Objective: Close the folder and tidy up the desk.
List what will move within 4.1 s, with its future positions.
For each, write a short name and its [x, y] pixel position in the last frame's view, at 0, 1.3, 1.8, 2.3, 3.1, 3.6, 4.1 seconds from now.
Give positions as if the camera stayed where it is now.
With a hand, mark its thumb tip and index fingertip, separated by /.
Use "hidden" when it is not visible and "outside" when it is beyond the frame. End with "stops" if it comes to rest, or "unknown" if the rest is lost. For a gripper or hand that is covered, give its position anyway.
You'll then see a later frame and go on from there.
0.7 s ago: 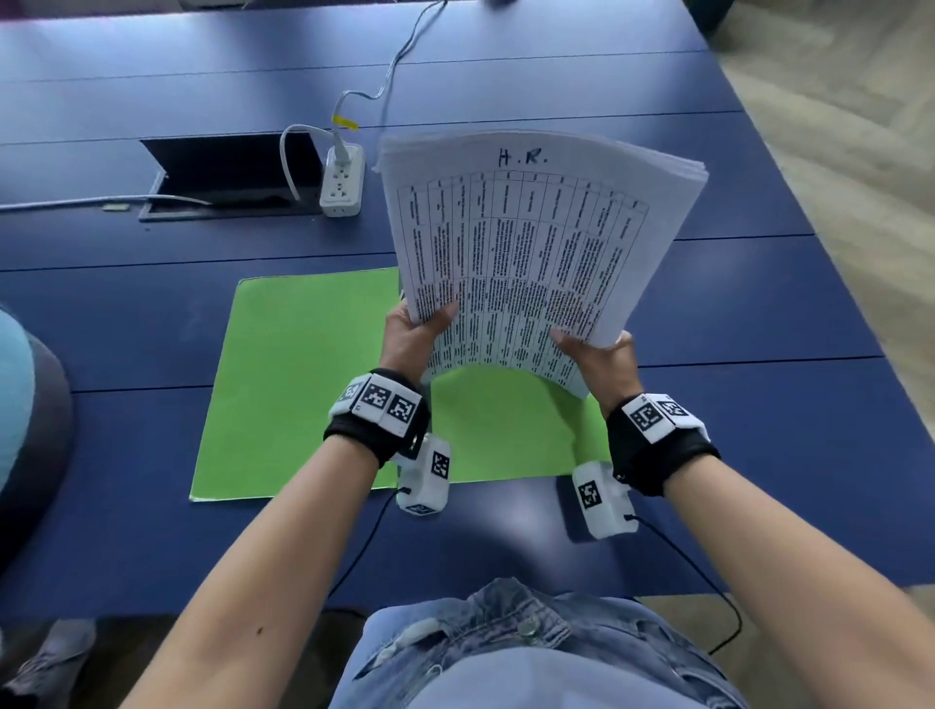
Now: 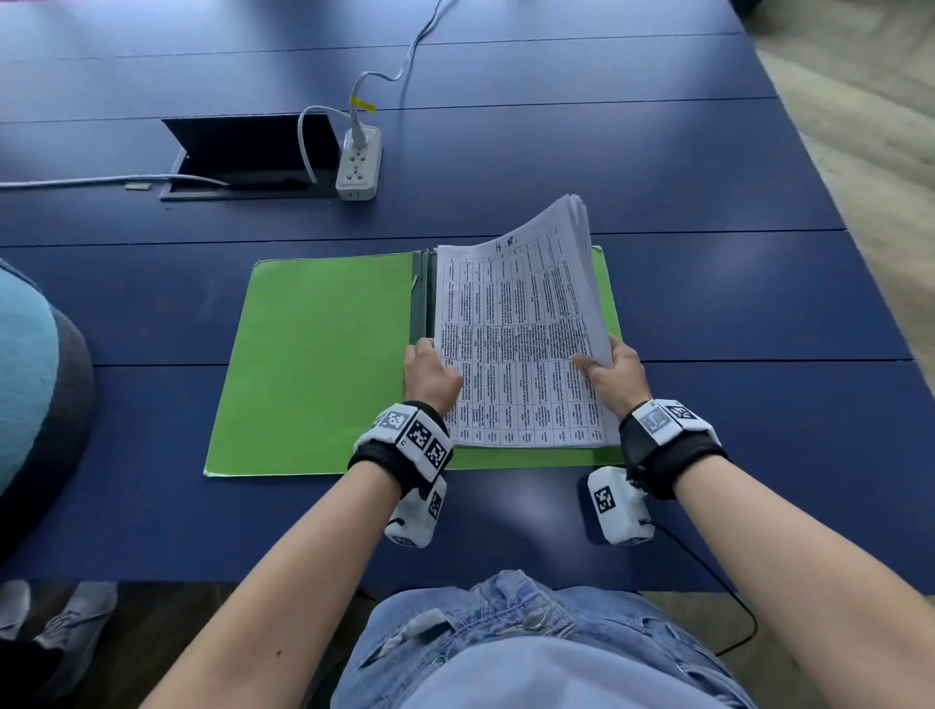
stack of printed papers: [522, 333] [508, 348] [515, 346] [515, 346] hidden hidden hidden
green folder: [413, 358] [413, 358] [413, 358] [399, 357] [522, 336] [518, 348] [361, 343]
left hand: [447, 370]/[438, 347] [433, 376]/[416, 338] [265, 392]/[190, 405] [184, 341]/[194, 355] [448, 354]/[412, 339] [457, 358]/[400, 351] [281, 358]/[231, 351]
right hand: [565, 358]/[573, 343] [563, 370]/[610, 349] [410, 409]/[416, 358] [405, 409]/[419, 368] [598, 343]/[620, 352] [611, 366]/[621, 370] [421, 354]/[440, 308]

